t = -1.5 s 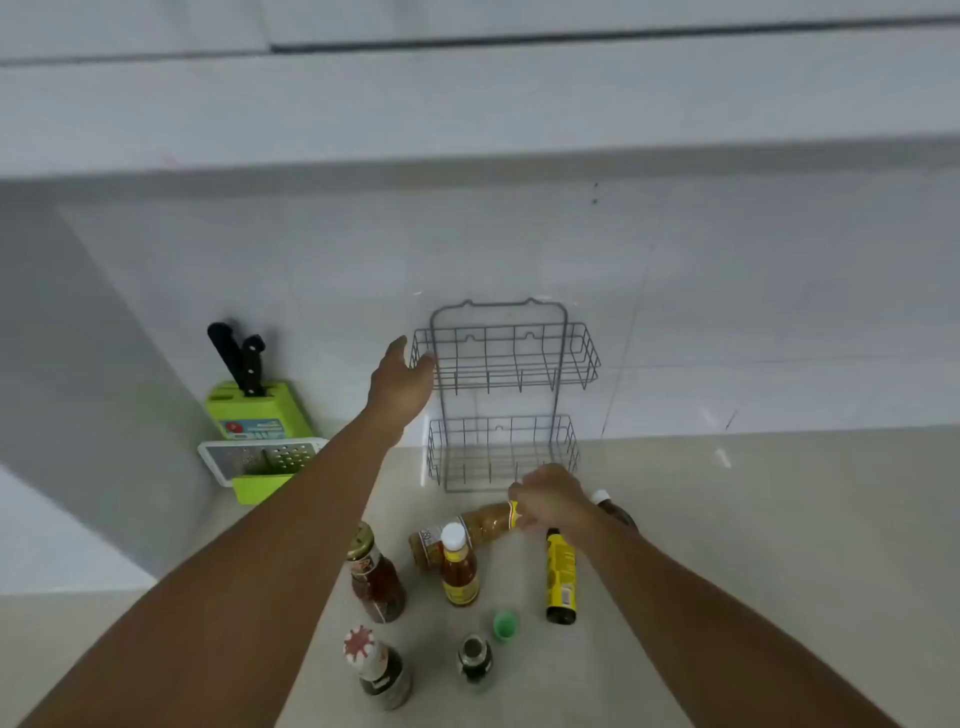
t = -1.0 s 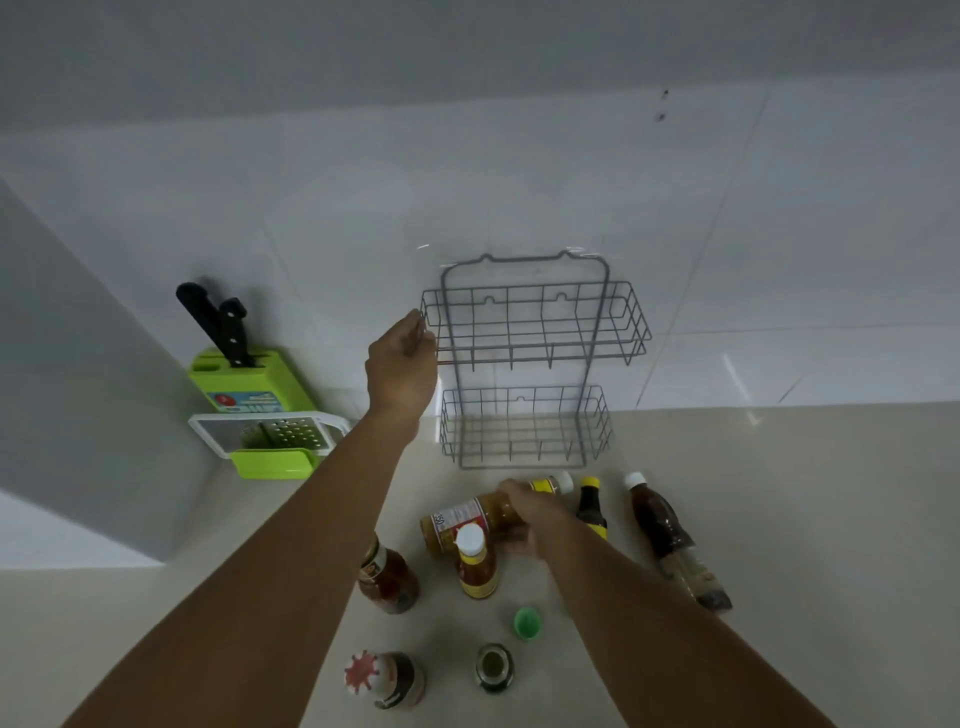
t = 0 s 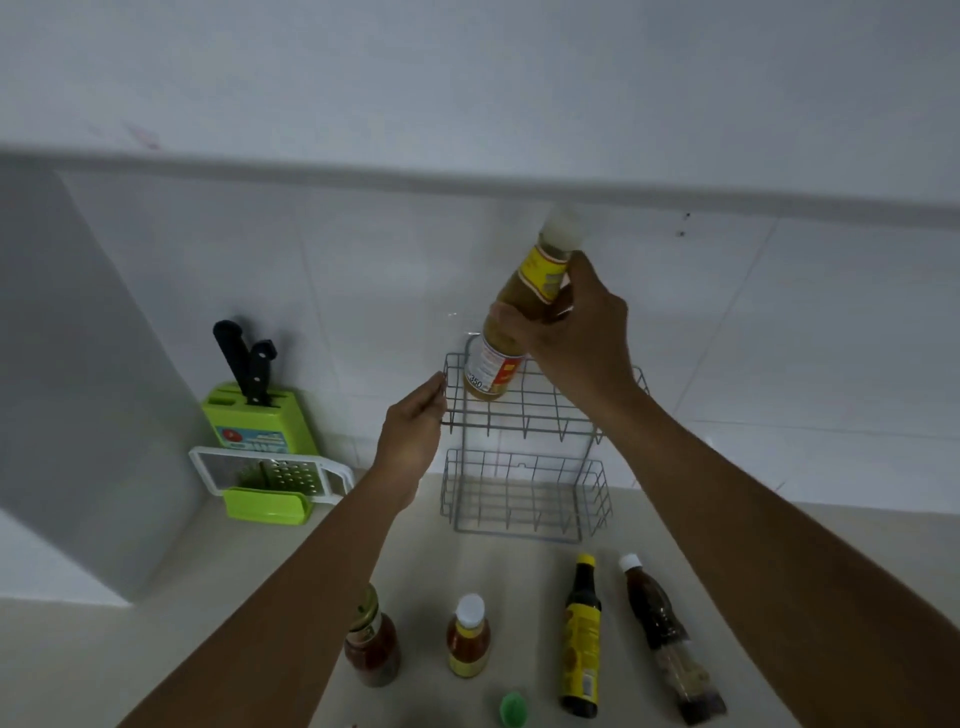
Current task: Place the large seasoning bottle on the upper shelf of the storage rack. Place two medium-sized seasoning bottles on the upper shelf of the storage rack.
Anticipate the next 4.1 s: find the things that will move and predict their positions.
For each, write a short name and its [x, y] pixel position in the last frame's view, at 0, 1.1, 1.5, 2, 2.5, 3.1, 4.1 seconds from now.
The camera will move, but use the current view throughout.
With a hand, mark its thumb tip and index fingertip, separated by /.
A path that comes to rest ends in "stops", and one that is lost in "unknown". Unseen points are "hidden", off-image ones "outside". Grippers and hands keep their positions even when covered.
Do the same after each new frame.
large tan sauce bottle with yellow neck label: [518, 311] [467, 340] stops
Maggi bottle with yellow cap: [582, 636] [582, 636] [582, 636] [582, 636] [582, 636] [591, 634] [550, 340]
dark brown sauce bottle with white cap: [667, 639] [667, 639] [667, 639] [667, 639] [667, 639] [681, 643] [616, 350]
left hand: [444, 400]/[443, 377] [433, 406]/[439, 379] [433, 408]/[439, 380] [419, 415]/[423, 397] [625, 546]/[621, 522] [607, 626]/[575, 609] [570, 338]/[539, 305]
right hand: [492, 307]/[532, 272] [432, 355]/[467, 302] [434, 361]/[467, 301] [444, 378]/[474, 308] [653, 533]/[650, 523] [680, 662]/[686, 651] [604, 388]/[608, 342]

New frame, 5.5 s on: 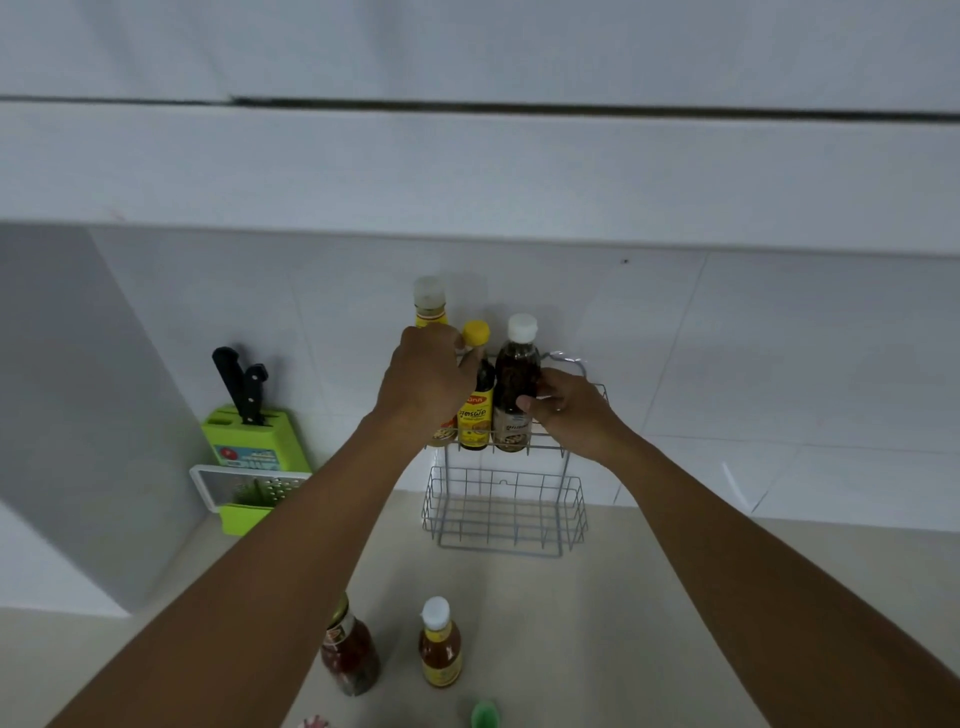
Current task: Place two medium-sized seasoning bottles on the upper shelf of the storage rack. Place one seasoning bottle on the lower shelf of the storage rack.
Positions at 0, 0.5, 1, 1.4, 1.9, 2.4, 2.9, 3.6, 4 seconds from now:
dark red sauce bottle with gold cap: [348, 648] [348, 648] [329, 637] [295, 629] [335, 553] [360, 538] [412, 493] [440, 487] [429, 490]
left hand: [476, 348]/[463, 357] [310, 447]/[330, 431] [359, 685]/[363, 626] [329, 662]/[328, 648] [355, 584]/[357, 565] [385, 556]/[384, 527] [429, 524]/[405, 479] [415, 545]/[428, 507] [412, 543]/[437, 501]
right hand: [520, 399]/[519, 383] [508, 475]/[489, 460] [315, 630]/[314, 575] [292, 608]/[321, 575] [356, 501]/[374, 508] [386, 470]/[401, 466] [392, 508]/[407, 484] [447, 504]/[453, 476] [435, 483]/[442, 459]

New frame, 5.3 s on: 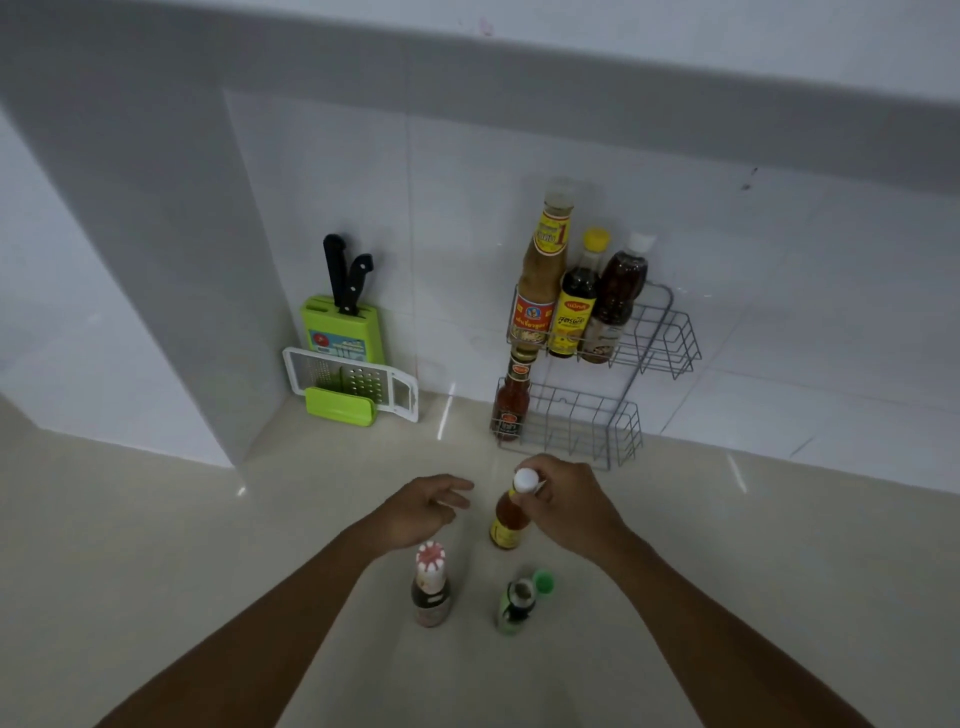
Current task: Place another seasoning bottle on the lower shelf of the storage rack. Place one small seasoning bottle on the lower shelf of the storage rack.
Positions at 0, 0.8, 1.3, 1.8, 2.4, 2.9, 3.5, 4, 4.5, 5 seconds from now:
orange chili sauce bottle with white cap: [513, 510] [508, 427] [506, 435] [525, 407] [572, 396] [547, 400] stops
green bottle cap: [543, 581] [543, 581] [543, 581] [543, 581] [543, 581] [543, 581] [543, 581] [543, 581] [557, 622] [586, 576]
left hand: [448, 521]/[472, 490] [503, 452]/[513, 409] [512, 473]/[529, 443] [528, 451]/[527, 401] [495, 450]/[484, 415] [500, 441]/[499, 402] [497, 445]/[498, 408] [508, 418]/[523, 399] [522, 632]/[523, 565] [558, 628]/[547, 589]
right hand: [517, 492]/[517, 474] [551, 417]/[567, 412] [561, 363]/[577, 396] [530, 379]/[546, 386] [568, 399]/[576, 378] [538, 396]/[544, 391] [534, 402]/[543, 399] [567, 467]/[558, 446] [563, 630]/[544, 608] [574, 584]/[588, 574]

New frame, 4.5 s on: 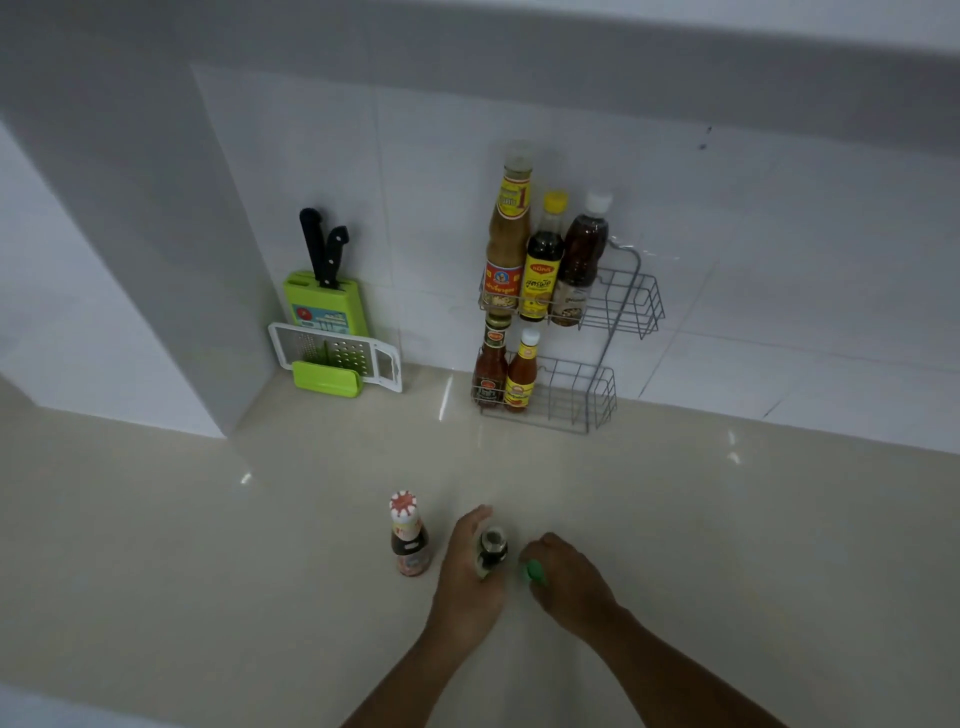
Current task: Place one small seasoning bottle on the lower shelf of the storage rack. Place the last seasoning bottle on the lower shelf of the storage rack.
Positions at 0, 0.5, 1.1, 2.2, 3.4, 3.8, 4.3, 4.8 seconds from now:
small dark bottle with green label: [490, 551] [500, 554] [526, 508] [543, 445] [587, 359] [561, 371] [546, 388] [546, 389]
green bottle cap: [534, 570] [554, 521] [559, 462] hidden [615, 339] [571, 352] [552, 368] [552, 367]
left hand: [494, 573]/[494, 512] [529, 570]/[519, 536] [559, 521]/[551, 497] [567, 471]/[578, 457] [475, 369]/[473, 355] [475, 413]/[465, 381] [474, 417]/[474, 379] [416, 444]/[443, 416]
right hand: [537, 576]/[520, 557] [538, 525]/[552, 516] [556, 468]/[554, 462] [582, 360]/[610, 401] [592, 341]/[595, 346] [552, 363]/[557, 362] [536, 385]/[548, 382] [550, 428]/[572, 390]

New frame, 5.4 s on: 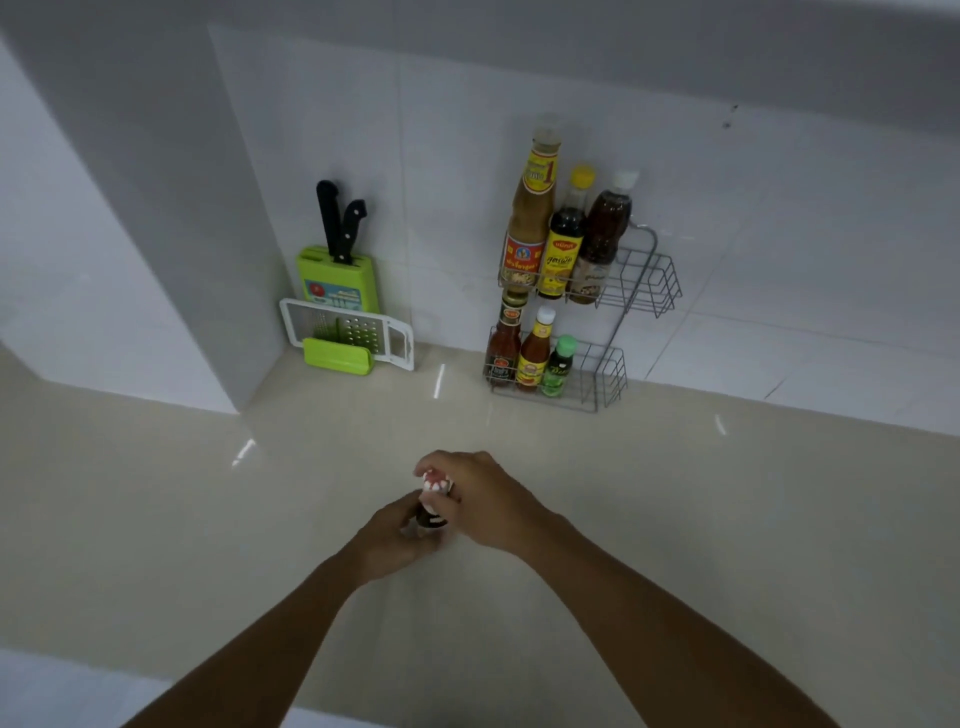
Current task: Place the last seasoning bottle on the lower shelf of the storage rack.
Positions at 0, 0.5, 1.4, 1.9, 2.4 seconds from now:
dark sauce bottle with red-and-white cap: [432, 504] [482, 497] [564, 443] [583, 425] [626, 358]
left hand: [444, 542]/[445, 506] [481, 545]/[486, 531] [582, 483]/[586, 449] [595, 451]/[583, 408] [506, 381]/[492, 350]
right hand: [428, 493]/[417, 471] [518, 441]/[548, 439] [656, 386]/[653, 419] [598, 398]/[606, 401] [633, 330]/[640, 340]

